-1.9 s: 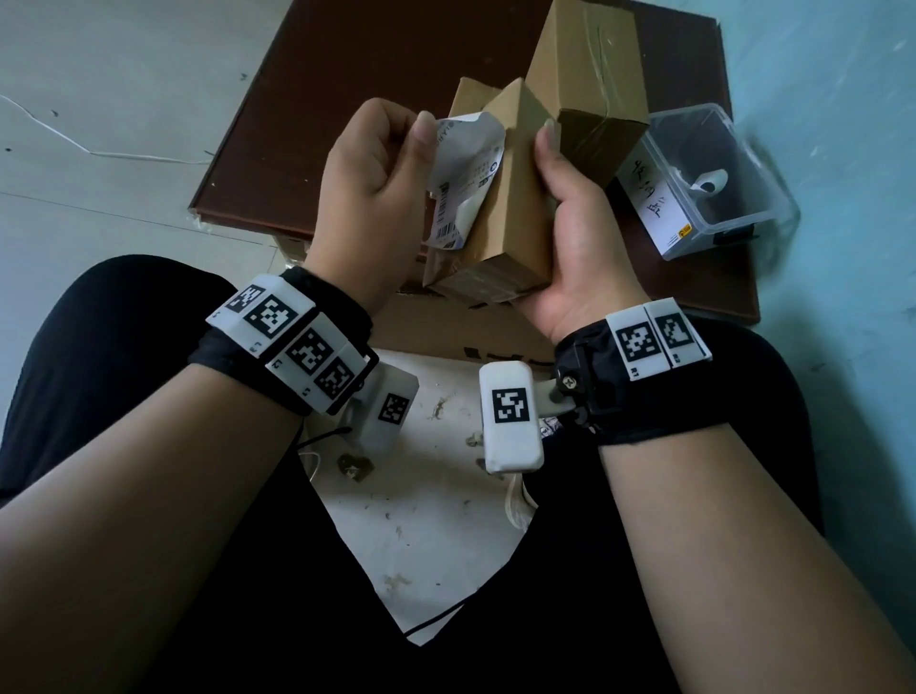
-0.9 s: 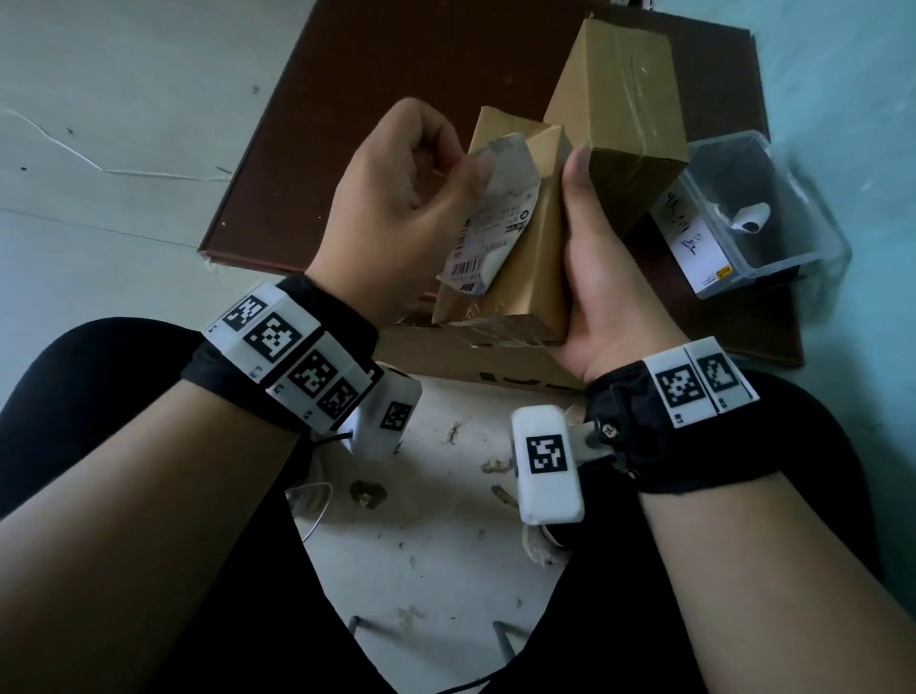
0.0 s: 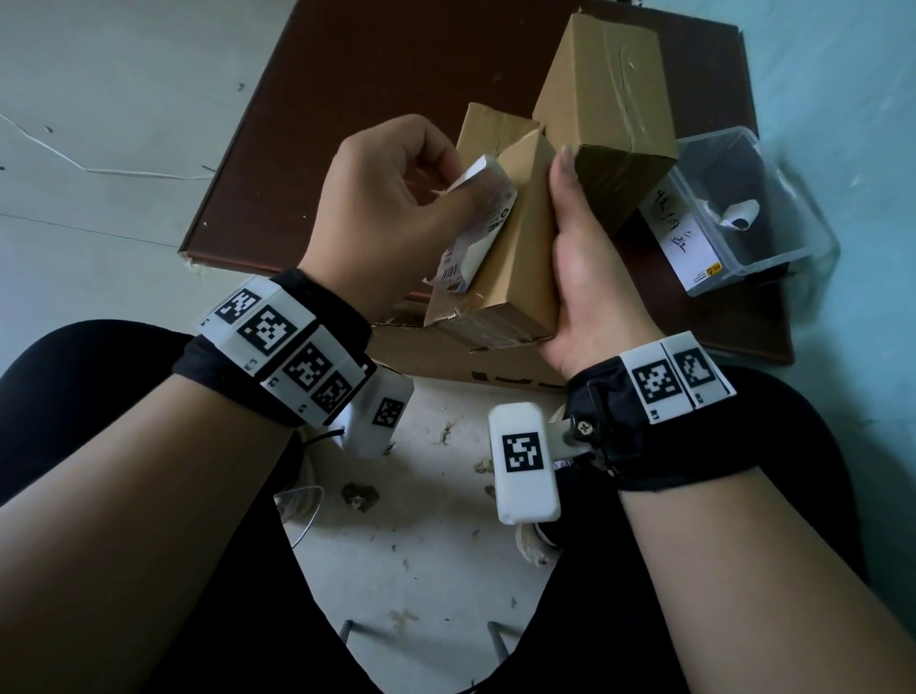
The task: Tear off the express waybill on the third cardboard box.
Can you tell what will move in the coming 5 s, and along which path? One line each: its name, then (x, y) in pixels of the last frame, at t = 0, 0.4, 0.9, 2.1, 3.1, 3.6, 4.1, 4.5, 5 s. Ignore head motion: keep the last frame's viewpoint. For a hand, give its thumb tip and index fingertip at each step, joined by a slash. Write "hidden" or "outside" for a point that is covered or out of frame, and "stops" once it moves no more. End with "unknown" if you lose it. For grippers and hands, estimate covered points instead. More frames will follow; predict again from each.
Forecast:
small taped cardboard box: (507, 246) (518, 238) (522, 235) (520, 200) (532, 187) (549, 184) (534, 199) (498, 139) (528, 229)
white express waybill: (478, 222) (491, 186) (499, 187) (492, 160) (501, 145) (522, 141) (508, 149) (445, 170) (521, 160)
left hand: (496, 168)/(455, 194) (479, 183)/(465, 163) (463, 180)/(461, 203) (453, 179)/(442, 181) (454, 184)/(447, 194) (482, 134)/(450, 131) (477, 173)/(457, 179) (423, 150)/(417, 148) (473, 187)/(472, 176)
right hand: (562, 155)/(490, 193) (594, 155)/(512, 183) (595, 149)/(507, 178) (546, 141)/(483, 188) (569, 134)/(518, 159) (600, 132)/(534, 152) (583, 138)/(522, 167) (544, 197)/(541, 180) (571, 152)/(495, 186)

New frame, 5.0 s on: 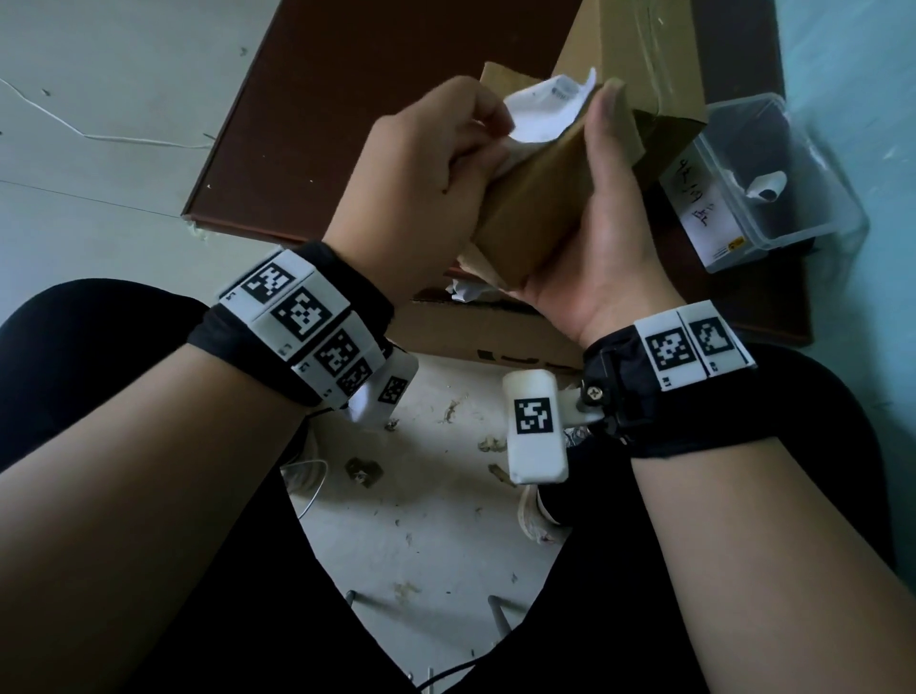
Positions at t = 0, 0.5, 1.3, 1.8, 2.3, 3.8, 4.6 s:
small taped cardboard box: (547, 193) (549, 192) (529, 193) (535, 189) (540, 174) (540, 181) (537, 186)
white express waybill: (544, 114) (523, 145) (497, 157) (489, 161) (498, 145) (517, 124) (522, 129)
left hand: (493, 144)/(490, 132) (460, 136)/(493, 130) (481, 143)/(471, 175) (480, 148)/(482, 86) (489, 151)/(454, 106) (477, 80)/(469, 136) (488, 105)/(470, 121)
right hand: (597, 107)/(512, 148) (578, 120)/(506, 160) (557, 125)/(501, 157) (555, 114)/(499, 159) (558, 110)/(510, 146) (578, 104)/(505, 138) (576, 111)/(491, 140)

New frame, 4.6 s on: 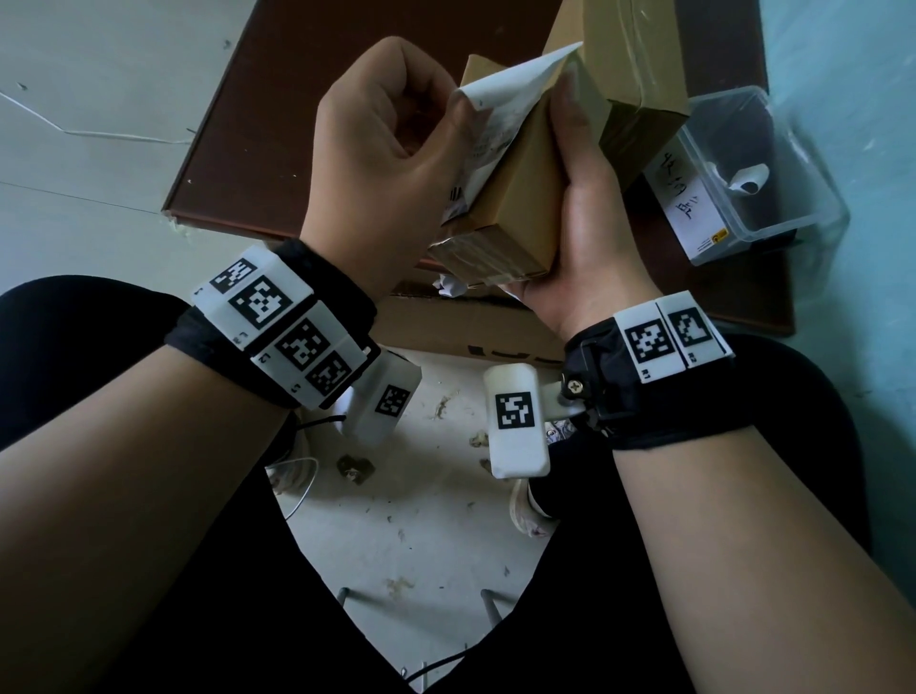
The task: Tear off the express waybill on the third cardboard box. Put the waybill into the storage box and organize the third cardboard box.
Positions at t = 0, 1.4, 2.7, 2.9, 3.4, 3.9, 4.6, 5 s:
small taped cardboard box: (518, 179) (530, 200) (561, 217) (566, 224) (575, 248) (583, 252) stops
white express waybill: (501, 122) (539, 130) (507, 95) (525, 100) (582, 107) (704, 123) (787, 178) (825, 176)
left hand: (467, 97)/(449, 114) (475, 130)/(466, 175) (535, 154)/(504, 131) (548, 162)/(516, 134) (590, 183)/(554, 138) (660, 132)/(672, 176) (699, 145)/(713, 117) (722, 171)/(731, 167)
right hand: (557, 104)/(474, 134) (588, 126)/(513, 157) (621, 176)/(555, 203) (623, 187)/(572, 216) (610, 250)/(614, 213) (688, 166)/(670, 165) (764, 215)/(775, 217) (781, 212)/(761, 223)

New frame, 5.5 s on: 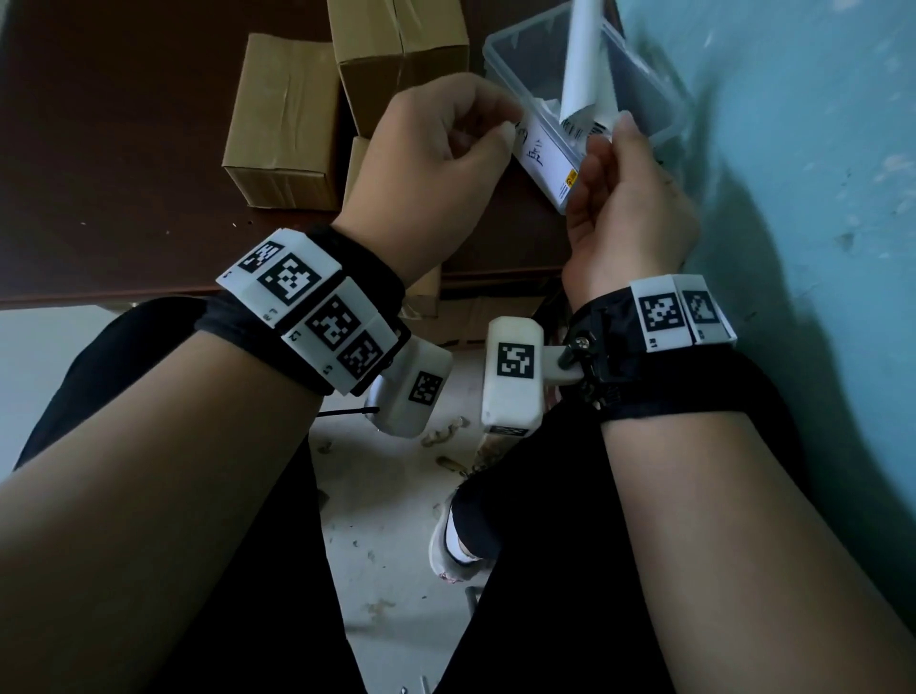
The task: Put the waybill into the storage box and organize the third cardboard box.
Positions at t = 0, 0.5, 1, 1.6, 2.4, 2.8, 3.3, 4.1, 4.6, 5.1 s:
small taped cardboard box: (394, 229) (394, 229) (394, 229) (359, 229) (259, 165) (261, 180) (278, 177) (314, 197) (334, 190) (318, 181)
white express waybill: (587, 74) (578, 93) stops
left hand: (498, 121)/(517, 113) (381, 87)/(402, 75) (248, 114)/(261, 99) (360, 214)/(326, 244) (223, 55)/(260, 132) (183, 37)/(262, 148) (244, 69)/(265, 149) (276, 106)/(292, 161) (314, 122)/(295, 157) (314, 136)/(274, 140)
right hand: (608, 125)/(604, 143) (557, 126)/(556, 124) (469, 135)/(475, 121) (364, 179)/(395, 202) (278, 157)/(327, 133) (288, 153)/(326, 142) (317, 152)/(321, 154) (326, 114)/(358, 169) (351, 104)/(371, 171) (359, 100)/(347, 173)

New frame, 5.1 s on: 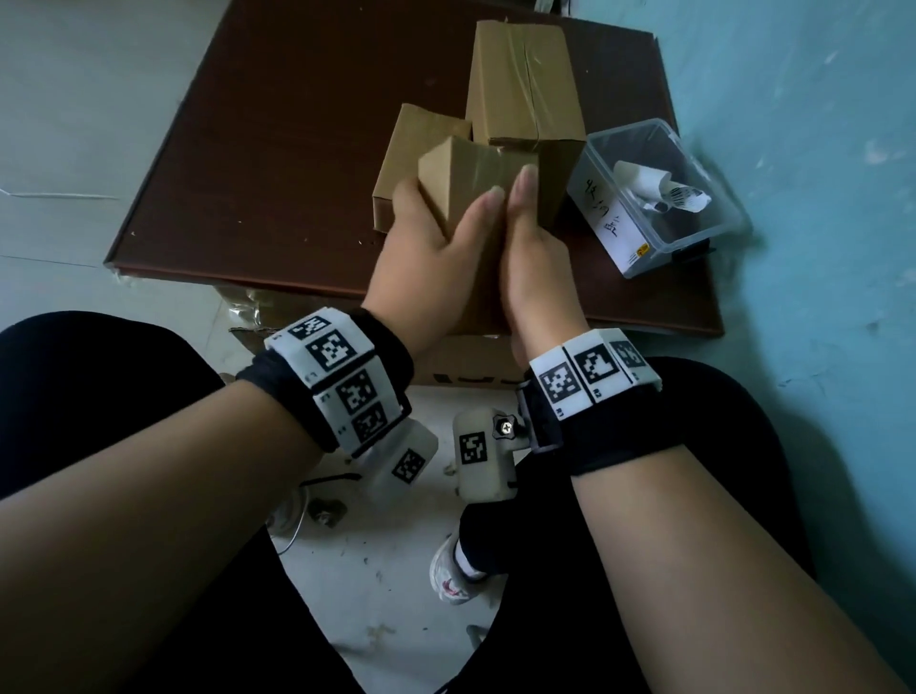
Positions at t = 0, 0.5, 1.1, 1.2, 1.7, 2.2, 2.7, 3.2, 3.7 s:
small taped cardboard box: (479, 222) (482, 214) (459, 201) (461, 220) (443, 217) (443, 212) (498, 242) (506, 248) (505, 205)
left hand: (485, 190)/(441, 187) (490, 208)/(450, 196) (460, 160)/(458, 223) (475, 181)/(459, 232) (433, 151)/(440, 203) (407, 103)/(461, 183) (520, 285)/(486, 252) (522, 308)/(487, 271) (497, 252)/(464, 243)
right hand: (519, 171)/(478, 219) (520, 168)/(485, 210) (437, 271)/(486, 169) (432, 282)/(479, 181) (424, 260)/(475, 187) (427, 226)/(476, 187) (536, 231)/(519, 221) (535, 232)/(547, 218) (522, 207)/(541, 197)

